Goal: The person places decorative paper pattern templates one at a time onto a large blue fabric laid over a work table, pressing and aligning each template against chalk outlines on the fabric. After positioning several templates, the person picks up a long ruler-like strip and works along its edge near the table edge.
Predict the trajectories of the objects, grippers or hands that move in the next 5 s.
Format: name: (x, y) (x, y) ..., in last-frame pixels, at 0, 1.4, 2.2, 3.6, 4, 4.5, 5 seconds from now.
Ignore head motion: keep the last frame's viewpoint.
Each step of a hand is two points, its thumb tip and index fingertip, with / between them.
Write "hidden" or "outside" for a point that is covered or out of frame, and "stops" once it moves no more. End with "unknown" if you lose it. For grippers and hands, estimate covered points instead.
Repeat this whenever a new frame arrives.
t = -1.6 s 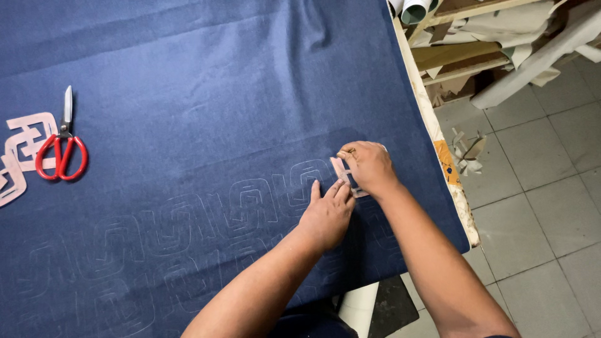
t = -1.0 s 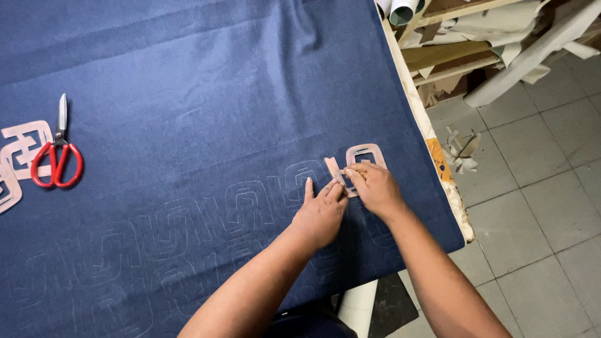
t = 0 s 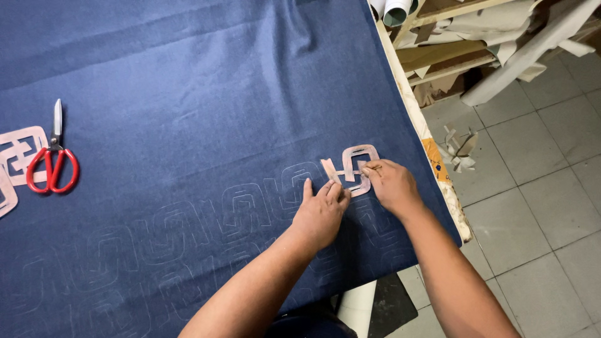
small thin marking pen: (370, 167) (378, 165) (376, 187) (358, 172) (357, 165) (353, 147) (377, 140)
left hand: (335, 214)/(346, 189) (335, 215)/(346, 189) (332, 223)/(342, 189) (329, 208)/(346, 190) (334, 211)/(341, 199) (335, 211)/(342, 199) (335, 213)/(357, 194)
right hand: (366, 168)/(368, 166) (376, 164)/(376, 163) (370, 187)/(371, 185) (355, 173)/(355, 169) (353, 165)/(353, 163) (349, 146)/(348, 147) (373, 139)/(372, 138)

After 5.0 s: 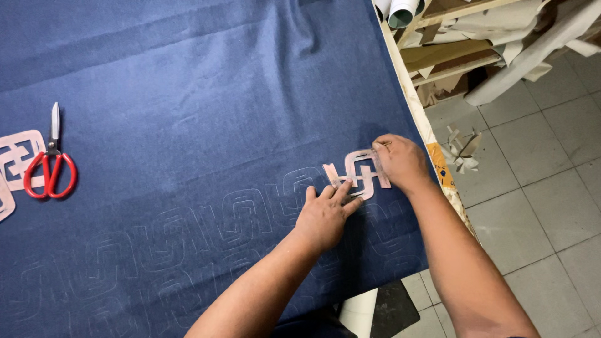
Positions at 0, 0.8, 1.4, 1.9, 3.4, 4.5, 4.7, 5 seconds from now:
small thin marking pen: (380, 144) (402, 184) (398, 185) (390, 175) (367, 172) (367, 186) (365, 186) (374, 192)
left hand: (338, 217)/(360, 199) (336, 214)/(359, 197) (333, 213)/(358, 196) (334, 215)/(357, 198) (337, 215)/(358, 199) (337, 210)/(344, 198) stops
right hand: (376, 142)/(376, 142) (397, 183)/(397, 179) (391, 184)/(390, 182) (385, 174)/(385, 171) (362, 174)/(362, 170) (361, 185)/(360, 180) (359, 185)/(358, 180) (368, 191)/(367, 187)

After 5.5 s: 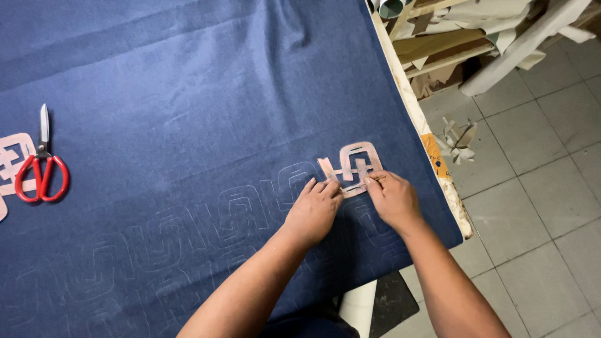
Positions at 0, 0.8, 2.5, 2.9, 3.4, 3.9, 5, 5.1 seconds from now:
pink interlocking-link paper template: (351, 170) (351, 170) (342, 169) (245, 269) (145, 272) (150, 285) (93, 264) (77, 260)
large blue fabric: (194, 157) (194, 157) (194, 157) (194, 157) (194, 157) (194, 157) (194, 157) (154, 133)
small thin marking pen: (375, 178) (371, 145) hidden hidden hidden hidden (126, 252) (109, 249)
left hand: (332, 206)/(340, 194) (329, 205)/(338, 192) outside (228, 276)/(227, 255) (131, 286)/(133, 274) (136, 293)/(142, 278) outside outside
right hand: (369, 179)/(370, 177) (370, 143)/(365, 143) (355, 174)/(373, 160) (274, 264)/(273, 256) (279, 251)/(283, 233) (275, 239)/(279, 224) (102, 264)/(114, 243) (85, 260)/(97, 240)

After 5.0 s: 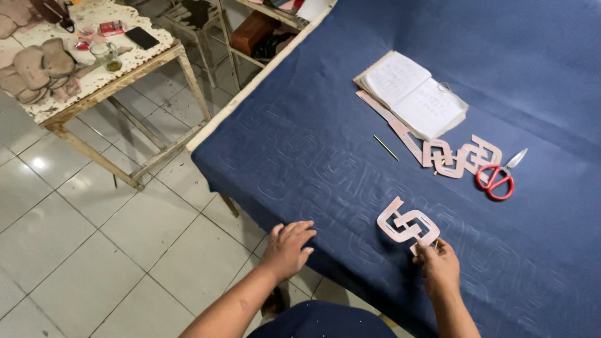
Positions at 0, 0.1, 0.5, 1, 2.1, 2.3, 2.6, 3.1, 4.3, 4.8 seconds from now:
pink interlocking-link paper template: (408, 226) (409, 216) (413, 174) (396, 147) (414, 115) stops
pink slotted paper strip: (376, 106) (376, 106) (376, 106) (376, 106) (376, 106) (376, 106) (376, 106) (376, 106) (376, 106) (363, 126)
large blue fabric: (460, 183) (459, 182) (460, 185) (452, 187) (425, 196) (424, 196) (429, 200) (435, 201) stops
small thin marking pen: (438, 244) (438, 233) (445, 186) (431, 163) hidden hidden hidden hidden hidden hidden
left hand: (314, 243)/(313, 224) (307, 227)/(292, 218) (306, 217)/(301, 238) (295, 218)/(298, 232) (275, 225)/(276, 240) (275, 227)/(276, 242) (276, 225)/(272, 242) (325, 172)/(325, 150) (263, 151)/(270, 136) (268, 153)/(274, 137)
right hand: (418, 234)/(423, 227) (420, 223)/(424, 217) (426, 180)/(426, 179) (411, 159)/(413, 155) (484, 285)/(500, 278) (481, 290)/(498, 283) (478, 296)/(494, 289) (393, 198)/(405, 187) (370, 142)/(380, 137) (361, 143)/(371, 139)

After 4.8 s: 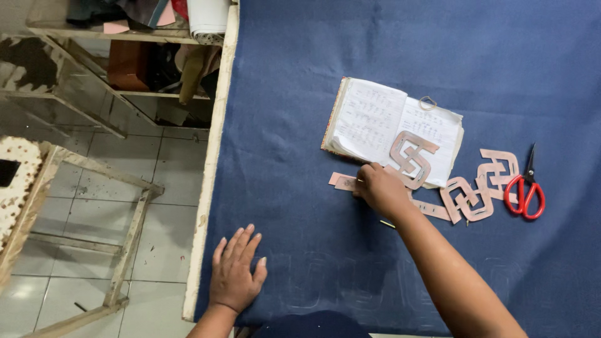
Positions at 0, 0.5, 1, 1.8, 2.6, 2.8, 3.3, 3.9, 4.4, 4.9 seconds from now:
pink slotted paper strip: (355, 185) (318, 187) (253, 200) (248, 193) (248, 191) (256, 192) (271, 195) (267, 193) stops
small thin marking pen: hidden (338, 177) (277, 183) hidden hidden hidden hidden hidden hidden hidden
left hand: (262, 260)/(256, 235) (260, 239)/(263, 213) (232, 210)/(244, 191) (238, 210)/(246, 188) (244, 213)/(247, 189) (253, 214)/(255, 191) (269, 215)/(271, 189) stops
right hand: (352, 189)/(359, 177) (321, 174)/(326, 168) (253, 182)/(263, 168) (252, 219)/(253, 189) (258, 212)/(254, 188) (265, 210)/(263, 188) (275, 219)/(277, 190) (273, 215)/(276, 187) stops

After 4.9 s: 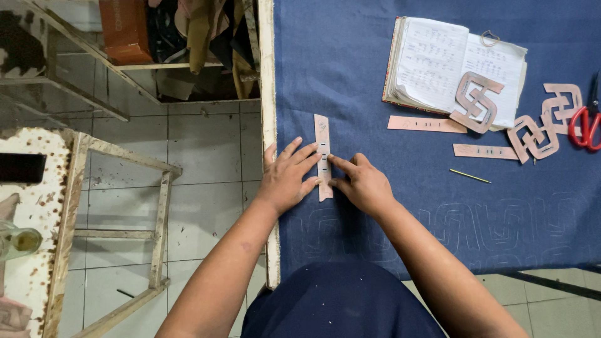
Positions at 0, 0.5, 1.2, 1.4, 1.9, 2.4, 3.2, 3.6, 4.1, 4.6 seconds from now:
pink slotted paper strip: (323, 158) (308, 157) (297, 158) (296, 158) (297, 158) (297, 158) (296, 147) stops
small thin marking pen: hidden hidden hidden hidden hidden hidden (302, 148) (294, 162) (293, 107) (313, 119)
left hand: (322, 179)/(322, 153) (307, 181)/(307, 155) (297, 181)/(297, 157) (296, 182)/(297, 156) (297, 181)/(299, 155) (297, 182)/(302, 161) (322, 186)/(315, 162) (327, 193)/(319, 183) (318, 164)/(309, 144) (302, 169)/(306, 151)
right hand: (327, 180)/(326, 150) (314, 180)/(310, 150) (300, 180)/(297, 149) (299, 180)/(296, 149) (299, 181)/(297, 149) (299, 181)/(298, 149) (292, 146)/(296, 142) (279, 161)/(282, 158) (272, 94)/(274, 97) (295, 113)/(295, 110)

